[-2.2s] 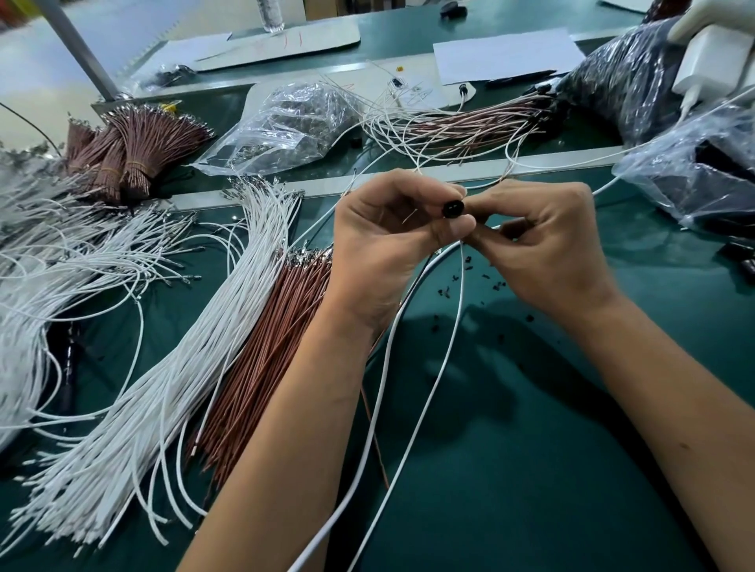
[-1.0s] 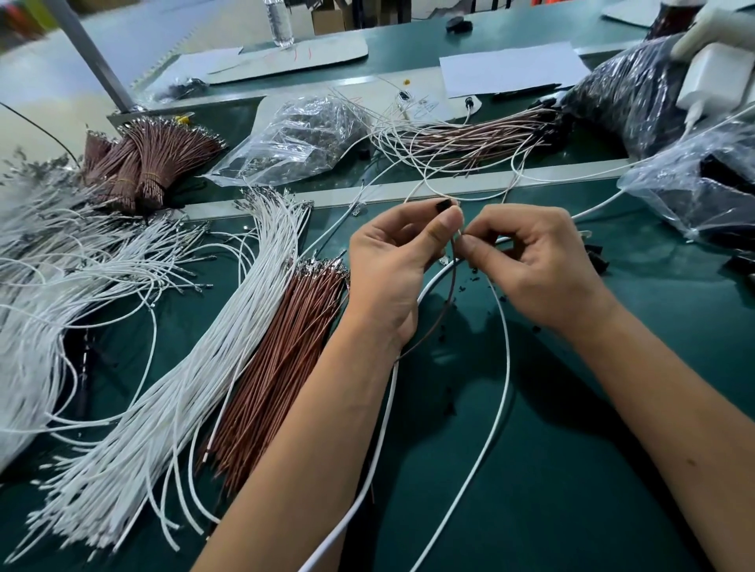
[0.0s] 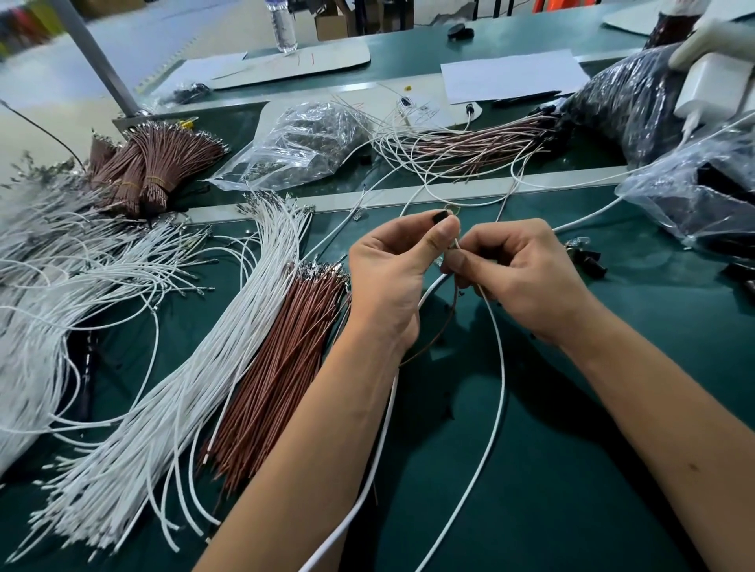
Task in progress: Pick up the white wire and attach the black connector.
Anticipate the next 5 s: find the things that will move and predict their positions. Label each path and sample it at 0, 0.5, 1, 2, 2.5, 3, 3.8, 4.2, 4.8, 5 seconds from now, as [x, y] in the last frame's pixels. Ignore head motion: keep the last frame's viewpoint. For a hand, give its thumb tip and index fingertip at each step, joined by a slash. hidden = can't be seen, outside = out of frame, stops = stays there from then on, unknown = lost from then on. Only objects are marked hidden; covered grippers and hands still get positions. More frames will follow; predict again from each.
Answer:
small black connector: [440, 216] [408, 207] [442, 245] [447, 254] [449, 248] [451, 247] [454, 254] [456, 250] [457, 246] [450, 250]
thin white wire: [503, 387] [454, 379] [449, 390] [429, 398] [401, 397] stops
thin brown wire: [436, 336] [410, 313] [387, 354] hidden hidden hidden hidden hidden hidden hidden
tiny clear bulb: hidden hidden [459, 231] [458, 250] [462, 245] [462, 245] [462, 250] [466, 246] [467, 240] [462, 244]
left hand: [456, 231]/[450, 222] [417, 219]/[415, 217] [451, 265]/[446, 245] [454, 271]/[458, 245] [456, 267]/[449, 251] [456, 265]/[450, 250] [454, 269]/[448, 258] [460, 266]/[453, 255] [462, 269]/[453, 252] [458, 268]/[446, 254]
right hand: [445, 258]/[455, 277] [424, 262]/[428, 256] [461, 214]/[467, 218] [458, 250]/[465, 252] [467, 247]/[466, 245] [469, 244]/[466, 245] [469, 248]/[466, 250] [470, 246]/[469, 247] [471, 240]/[471, 239] [465, 248]/[466, 246]

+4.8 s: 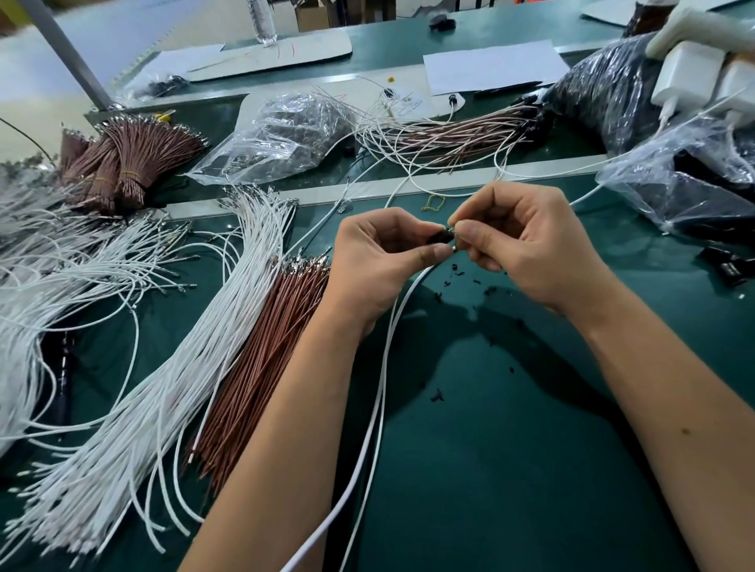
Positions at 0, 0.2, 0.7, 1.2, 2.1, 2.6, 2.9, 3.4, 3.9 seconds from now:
small black connector: [441, 236] [434, 240] [435, 236] [416, 212] [415, 214] [421, 224] [425, 227] [431, 230] [433, 232]
thin white wire: [385, 389] [384, 391] [387, 385] [403, 363] [400, 365] [395, 373] [391, 378] [391, 383] [391, 385]
tiny clear bulb: [451, 229] [446, 234] [451, 222] [433, 211] [430, 216] [433, 219] [438, 223] [445, 225] [445, 227]
left hand: [446, 259]/[437, 241] [443, 258]/[430, 244] [440, 257]/[431, 237] [427, 234]/[418, 210] [429, 237]/[410, 216] [431, 244]/[418, 227] [434, 247]/[423, 229] [443, 251]/[429, 233] [447, 251]/[430, 235]
right hand: [455, 230]/[455, 228] [449, 237]/[450, 236] [462, 215]/[461, 219] [450, 208]/[446, 209] [443, 213]/[441, 216] [442, 220]/[441, 218] [442, 226]/[442, 223] [447, 231]/[452, 228] [446, 230]/[454, 230]

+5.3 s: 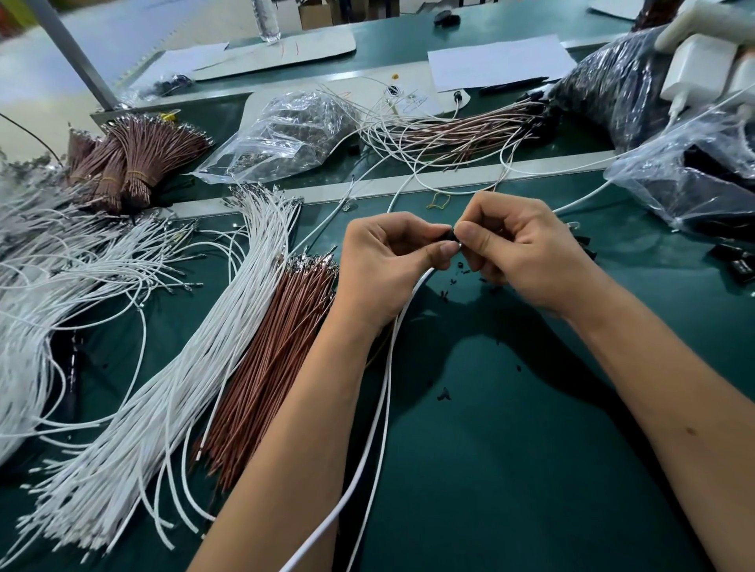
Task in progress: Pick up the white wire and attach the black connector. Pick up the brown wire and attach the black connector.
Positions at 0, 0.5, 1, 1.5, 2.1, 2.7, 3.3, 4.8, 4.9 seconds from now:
small black connector: [448, 236] [452, 231] [452, 229] [445, 215] [469, 212] [583, 56] hidden hidden hidden
thin white wire: [390, 387] [393, 381] [392, 380] [394, 370] [402, 359] [447, 98] [458, 111] hidden hidden
thin brown wire: [377, 351] hidden hidden hidden hidden [505, 77] [496, 103] hidden hidden
tiny clear bulb: [455, 232] [462, 225] [455, 217] [448, 209] hidden hidden hidden hidden hidden
left hand: [453, 253]/[446, 240] [459, 248]/[450, 239] [454, 249]/[446, 240] [444, 234]/[437, 227] [478, 231]/[449, 224] [444, 96]/[441, 104] [464, 104]/[456, 110] [294, 212]/[288, 205] [292, 211]/[286, 204]
right hand: [455, 226]/[464, 246] [462, 210]/[462, 227] [457, 214]/[459, 232] [454, 227]/[444, 196] [476, 196]/[460, 215] [591, 39]/[590, 39] [522, 111]/[521, 118] [360, 308]/[372, 307] [364, 307]/[375, 305]

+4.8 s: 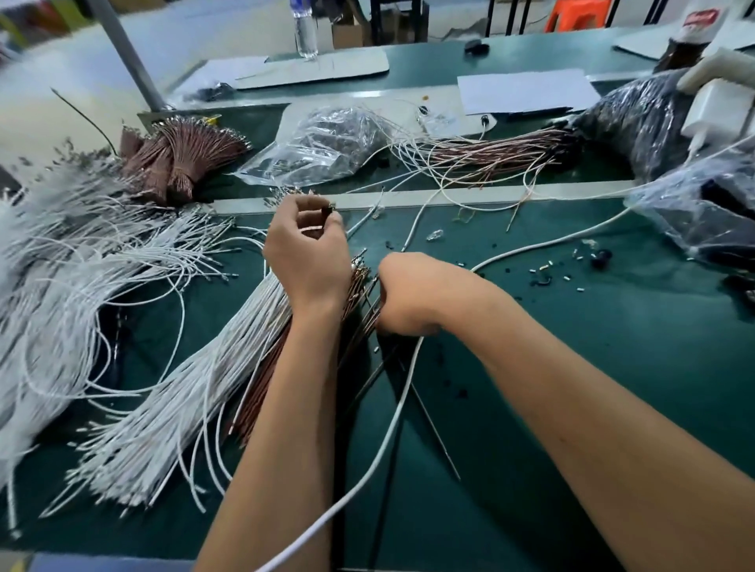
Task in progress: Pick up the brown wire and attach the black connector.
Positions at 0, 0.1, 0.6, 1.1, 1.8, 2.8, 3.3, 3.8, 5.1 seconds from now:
small black connector: [327, 213] [326, 213] [345, 219] [438, 236] [457, 253] [461, 253] [459, 253] [460, 250] [471, 248]
thin brown wire: hidden hidden [440, 286] [555, 204] [558, 195] [560, 196] [555, 201] [569, 208] [565, 210]
left hand: [333, 213]/[328, 207] [331, 213]/[327, 206] [352, 215]/[347, 207] [457, 246]/[449, 222] [472, 267]/[468, 248] [475, 270]/[456, 255] [475, 268]/[455, 255] [477, 262]/[460, 252] [477, 263]/[458, 240]
right hand: [386, 307]/[399, 306] [391, 306]/[402, 305] [442, 236]/[450, 254] [573, 199]/[583, 188] [510, 215]/[502, 220] [507, 217]/[500, 225] [493, 228]/[490, 232] [490, 229]/[490, 232] [517, 207]/[482, 233]

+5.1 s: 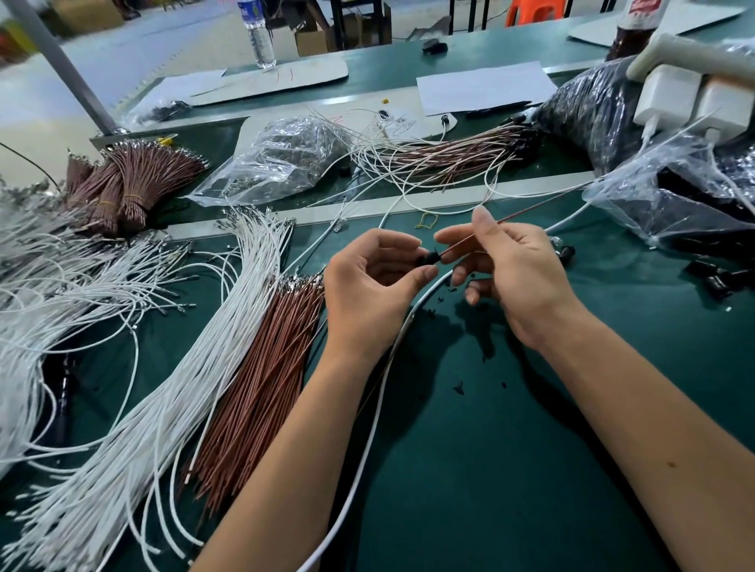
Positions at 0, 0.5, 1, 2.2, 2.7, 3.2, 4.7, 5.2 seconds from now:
small black connector: [429, 258] [419, 247] [412, 245] [407, 246] [409, 244] [408, 240] [423, 239] [405, 237]
thin brown wire: [519, 212] [432, 247] [357, 219] [443, 321] [450, 336] [468, 345] [465, 311] [468, 352]
left hand: [437, 274]/[416, 251] [431, 261]/[419, 242] [401, 245]/[398, 245] [411, 260]/[406, 245] [413, 258]/[407, 243] [414, 257]/[404, 240] [437, 263]/[408, 231] [376, 222]/[410, 230]
right hand: [472, 212]/[441, 242] [442, 219]/[422, 256] [424, 261]/[424, 272] [418, 294]/[428, 308] [420, 286]/[422, 294] [418, 277]/[425, 292] [421, 264]/[423, 274] [422, 281]/[424, 290]

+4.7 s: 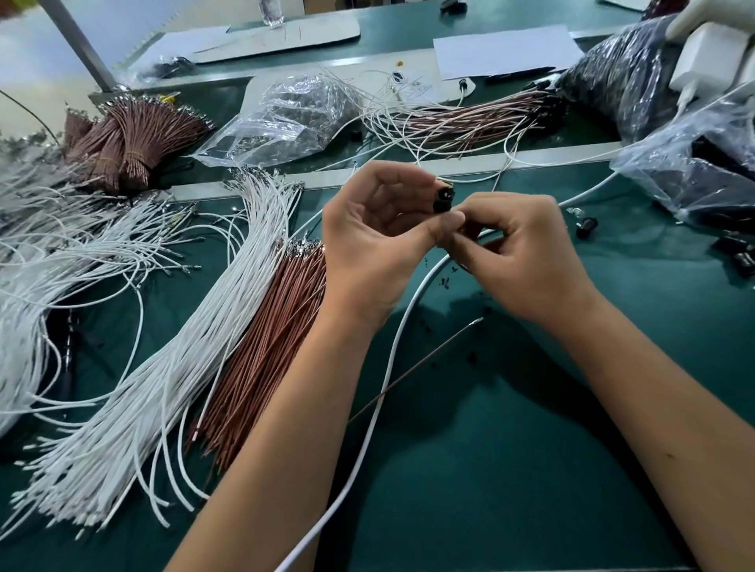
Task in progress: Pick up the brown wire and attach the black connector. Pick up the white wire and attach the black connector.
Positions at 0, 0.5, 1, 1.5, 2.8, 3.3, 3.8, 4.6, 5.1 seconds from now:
small black connector: [444, 199] [424, 197] [429, 198] [428, 193] [420, 186] [416, 193] [381, 197] [333, 202] [375, 206]
thin brown wire: [484, 277] [485, 320] [484, 320] [462, 321] [464, 312] [468, 317] [366, 308] [356, 331] [367, 338]
thin white wire: hidden hidden hidden hidden hidden hidden [339, 184] [377, 95] [502, 78]
left hand: [458, 227]/[428, 191] [394, 180]/[429, 191] [425, 208]/[426, 200] [429, 213]/[422, 201] [431, 206]/[416, 194] [421, 207]/[417, 203] [289, 174]/[285, 187] [339, 200]/[334, 202] [383, 212]/[385, 193]
right hand: [439, 227]/[442, 237] [440, 246]/[442, 254] [438, 243]/[446, 255] [439, 245]/[441, 255] [435, 253]/[443, 264] [435, 256]/[448, 269] [368, 193]/[371, 207] [408, 36]/[399, 28] [536, 35]/[538, 21]

